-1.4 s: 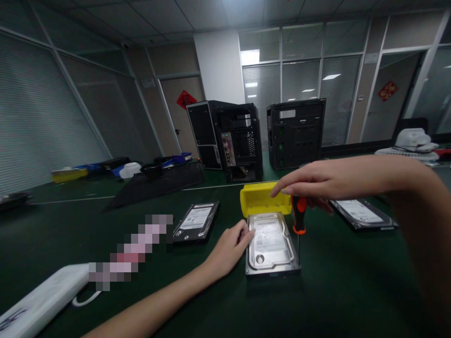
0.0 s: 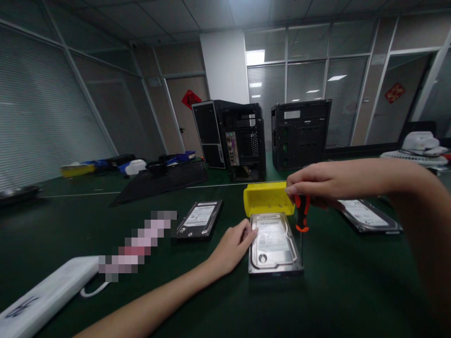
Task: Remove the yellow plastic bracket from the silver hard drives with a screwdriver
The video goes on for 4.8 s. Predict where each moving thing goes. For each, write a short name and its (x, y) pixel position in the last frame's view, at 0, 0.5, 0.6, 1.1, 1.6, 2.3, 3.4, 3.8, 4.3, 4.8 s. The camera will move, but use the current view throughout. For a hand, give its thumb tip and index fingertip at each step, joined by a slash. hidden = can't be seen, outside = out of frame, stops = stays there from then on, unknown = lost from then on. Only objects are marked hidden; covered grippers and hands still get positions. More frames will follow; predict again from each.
right hand: (296, 201)/(297, 209) (304, 211)/(301, 210) (306, 212)/(301, 210) (306, 213)/(301, 210) (298, 207)/(298, 211) (298, 199)/(310, 213) (294, 207)/(297, 210) (310, 221)/(295, 202) stops

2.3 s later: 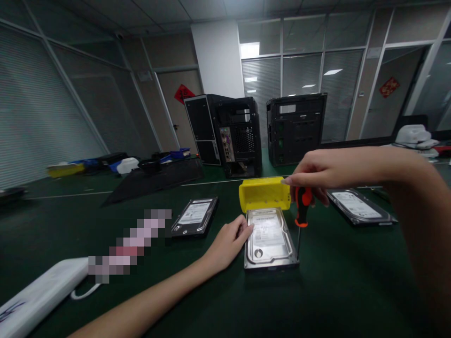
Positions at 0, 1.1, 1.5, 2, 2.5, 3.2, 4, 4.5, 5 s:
orange and black screwdriver: (302, 214) (304, 213) (302, 215) (298, 215) (298, 213) (292, 216) stops
right hand: (291, 194)/(304, 208) (288, 202)/(292, 205) (304, 216)/(290, 197) (304, 221)/(288, 199) (303, 218)/(289, 200) (279, 196)/(279, 205) (284, 190)/(279, 202) (284, 183)/(288, 206) (284, 191)/(286, 204)

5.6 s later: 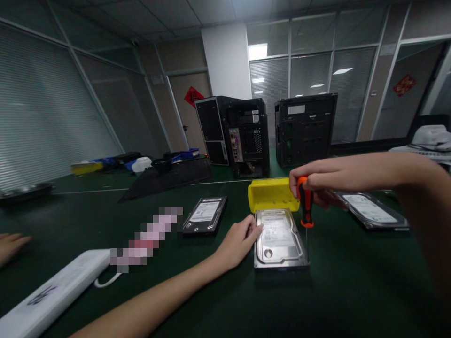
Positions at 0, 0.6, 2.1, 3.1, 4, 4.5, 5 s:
orange and black screwdriver: (307, 215) (307, 217) (315, 215) (314, 217) (318, 220) stops
right hand: (298, 190)/(296, 202) (302, 202)/(294, 207) (304, 195)/(299, 202) (306, 202)/(304, 204) (326, 223)/(304, 203) (317, 219)/(315, 214) (322, 226)/(306, 210)

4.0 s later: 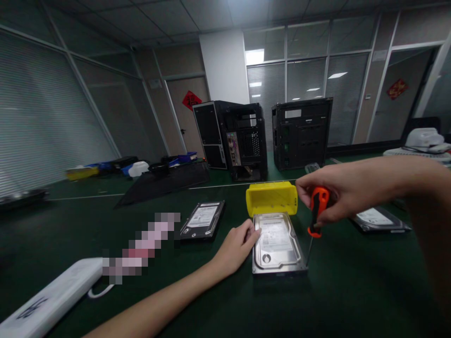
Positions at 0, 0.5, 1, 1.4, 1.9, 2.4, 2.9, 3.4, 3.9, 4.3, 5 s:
left hand: (260, 230)/(255, 240) (261, 230)/(256, 239) (256, 224)/(258, 238) (260, 228)/(257, 239) (260, 230)/(256, 238) (260, 229)/(257, 236) (256, 225)/(257, 234) stops
right hand: (323, 227)/(302, 207) (314, 223)/(312, 218) (320, 231)/(303, 214) (316, 229)/(310, 219) (320, 231)/(311, 217) (317, 230)/(310, 216) (318, 231)/(311, 217) (317, 230)/(310, 214) (314, 228)/(301, 207) (318, 226)/(300, 203) (293, 196)/(305, 210)

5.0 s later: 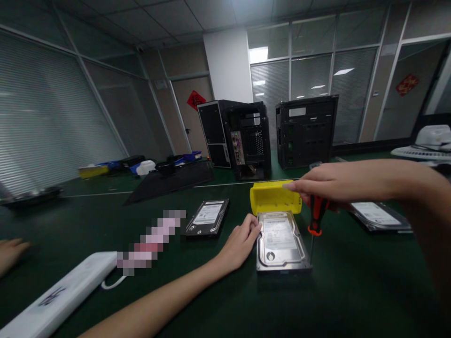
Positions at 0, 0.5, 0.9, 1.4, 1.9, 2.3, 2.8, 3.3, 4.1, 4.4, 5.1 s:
right hand: (297, 195)/(308, 209) (304, 200)/(302, 206) (309, 211)/(304, 207) (310, 210)/(307, 209) (316, 217)/(305, 207) (314, 220)/(303, 209) (311, 215)/(303, 210) (311, 217)/(304, 210) (317, 217)/(308, 206) (310, 209)/(306, 208) (306, 201)/(301, 204)

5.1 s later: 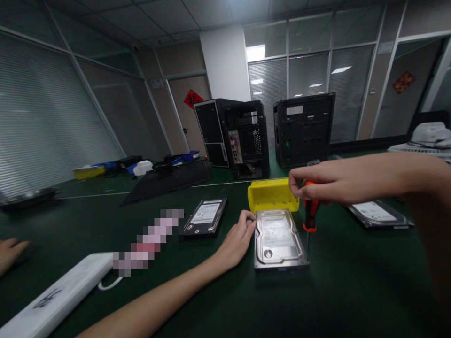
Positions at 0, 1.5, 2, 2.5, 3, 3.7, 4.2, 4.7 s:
orange and black screwdriver: (310, 219) (312, 219) (318, 216) (318, 217) (319, 214) (318, 215) (311, 215) (314, 219)
left hand: (256, 220)/(257, 223) (255, 220)/(256, 222) (249, 212)/(251, 216) (241, 207)/(244, 211) (227, 203)/(239, 203) (241, 210)/(246, 212) (261, 224)/(261, 230) (261, 225)/(260, 229)
right hand: (301, 198)/(297, 201) (309, 208)/(304, 206) (317, 205)/(313, 204) (316, 205)/(314, 205) (315, 203)/(315, 201) (312, 201)/(315, 203) (313, 206)/(303, 206) (315, 208)/(300, 211)

